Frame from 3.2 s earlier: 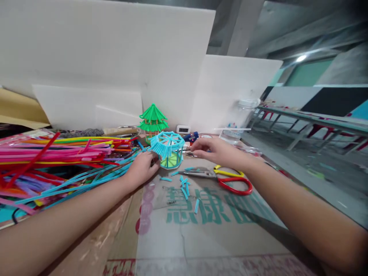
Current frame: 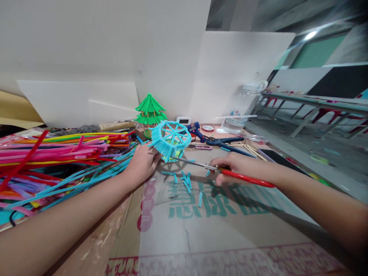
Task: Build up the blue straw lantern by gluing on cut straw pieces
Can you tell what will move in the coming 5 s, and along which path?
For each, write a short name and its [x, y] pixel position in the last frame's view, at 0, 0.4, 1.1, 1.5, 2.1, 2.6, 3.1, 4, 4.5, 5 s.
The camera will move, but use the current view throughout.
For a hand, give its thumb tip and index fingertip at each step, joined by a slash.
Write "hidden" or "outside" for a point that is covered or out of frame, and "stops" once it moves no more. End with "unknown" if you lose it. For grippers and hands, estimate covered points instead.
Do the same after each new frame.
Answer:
scissors with red and yellow handles: [221, 171] [222, 168] [223, 167] [223, 168] [224, 166] [226, 165] [226, 165] [220, 157] [216, 159] [216, 160]
left hand: [160, 155]/[160, 155] [161, 154]/[159, 156] [161, 155]/[159, 156] [161, 155]/[160, 157] [161, 157]/[159, 157] [174, 156]/[172, 139] [171, 153]/[169, 145] [174, 139]/[171, 141] [176, 141]/[169, 144] [177, 141]/[171, 143]
right hand: [215, 182]/[220, 178] [219, 180]/[218, 175] [218, 179]/[215, 174] [220, 180]/[216, 175] [222, 178]/[218, 174] [224, 176]/[221, 174] [224, 173]/[219, 172] [219, 167]/[213, 164] [215, 170]/[213, 169] [212, 169]/[213, 169]

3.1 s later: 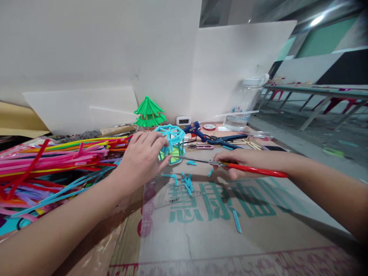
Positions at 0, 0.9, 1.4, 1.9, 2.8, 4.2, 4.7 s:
scissors with red and yellow handles: [227, 165] [219, 156] [214, 159] [213, 160] [210, 162] hidden [188, 182]
left hand: [169, 155]/[167, 147] [171, 141]/[169, 143] [174, 143]/[168, 145] [174, 143]/[169, 145] [177, 143]/[171, 145] [145, 148]/[146, 148] [166, 163]/[165, 167]
right hand: [225, 174]/[220, 173] [219, 168]/[214, 164] [216, 171]/[214, 169] [212, 170]/[213, 170] [208, 176]/[208, 172] unknown

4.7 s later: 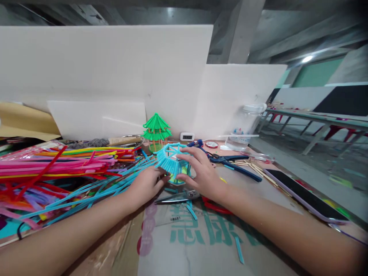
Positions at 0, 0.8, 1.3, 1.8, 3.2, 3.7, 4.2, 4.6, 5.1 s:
scissors with red and yellow handles: [194, 197] [194, 197] [194, 197] [194, 197] [194, 197] [194, 197] [194, 197] [200, 198] [219, 188]
left hand: [169, 177]/[167, 181] [170, 179]/[169, 180] [169, 178]/[168, 181] [169, 179]/[168, 181] [170, 180]/[168, 184] [170, 180]/[167, 185] [166, 173]/[159, 179] stops
right hand: [176, 176]/[175, 157] [180, 176]/[179, 163] [184, 174]/[182, 163] [185, 169]/[182, 164] [180, 167]/[182, 170] [181, 165]/[181, 163] [206, 152]/[204, 155] [196, 203]/[193, 192] [214, 192]/[207, 187]

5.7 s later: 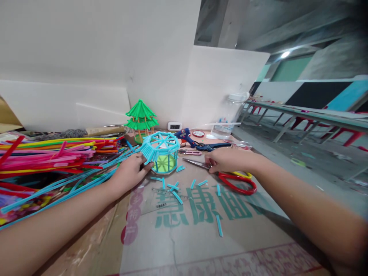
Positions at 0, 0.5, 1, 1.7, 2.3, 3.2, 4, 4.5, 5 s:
scissors with red and yellow handles: [219, 173] [222, 180] stops
dark blue hot glue gun: [185, 135] [185, 135] [185, 135] [185, 135] [185, 135] [186, 137] [205, 137] [198, 150] [197, 151]
cut blue straw piece: [202, 183] [200, 183] [194, 173] stops
right hand: [212, 171]/[210, 166] [208, 181]/[204, 183] [210, 185]/[204, 184] [210, 175]/[204, 178] [228, 197]/[228, 211] [183, 144]/[184, 142] [195, 149]/[196, 151] [190, 158]/[194, 159] [188, 160]/[193, 159]

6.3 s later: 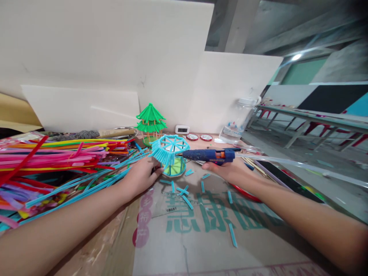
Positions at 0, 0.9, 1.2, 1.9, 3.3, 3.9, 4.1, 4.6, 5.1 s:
dark blue hot glue gun: [209, 156] [210, 155] [209, 156] [209, 155] [209, 158] [204, 138] [194, 134] [192, 137] [193, 139]
cut blue straw piece: [230, 197] [230, 197] [230, 197] [230, 197] [230, 197] [230, 197] [230, 197] [230, 197] [219, 176]
right hand: [199, 163]/[200, 162] [200, 162]/[199, 160] [200, 163]/[201, 163] [200, 162]/[201, 163] [200, 166]/[201, 166] [200, 144]/[200, 146] [190, 141]/[191, 139] [196, 144]/[194, 140] [257, 205]/[276, 210]

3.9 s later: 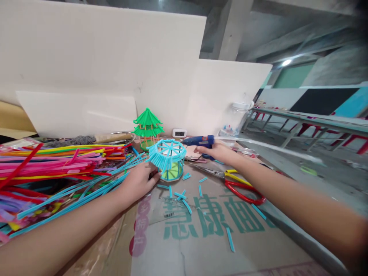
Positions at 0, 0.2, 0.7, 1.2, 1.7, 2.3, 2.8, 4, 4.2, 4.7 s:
dark blue hot glue gun: [200, 142] [191, 138] [188, 141] stops
cut blue straw piece: [259, 212] [259, 212] [259, 212] [233, 187] [204, 160] [181, 166] [177, 165] stops
right hand: [196, 147]/[197, 150] [187, 144]/[188, 143] [193, 147]/[191, 143] [253, 207]/[272, 212] [205, 167]/[207, 167] [180, 168]/[181, 172] [178, 164]/[180, 172] [175, 166]/[178, 175] [174, 166]/[177, 176] [178, 164]/[182, 177]

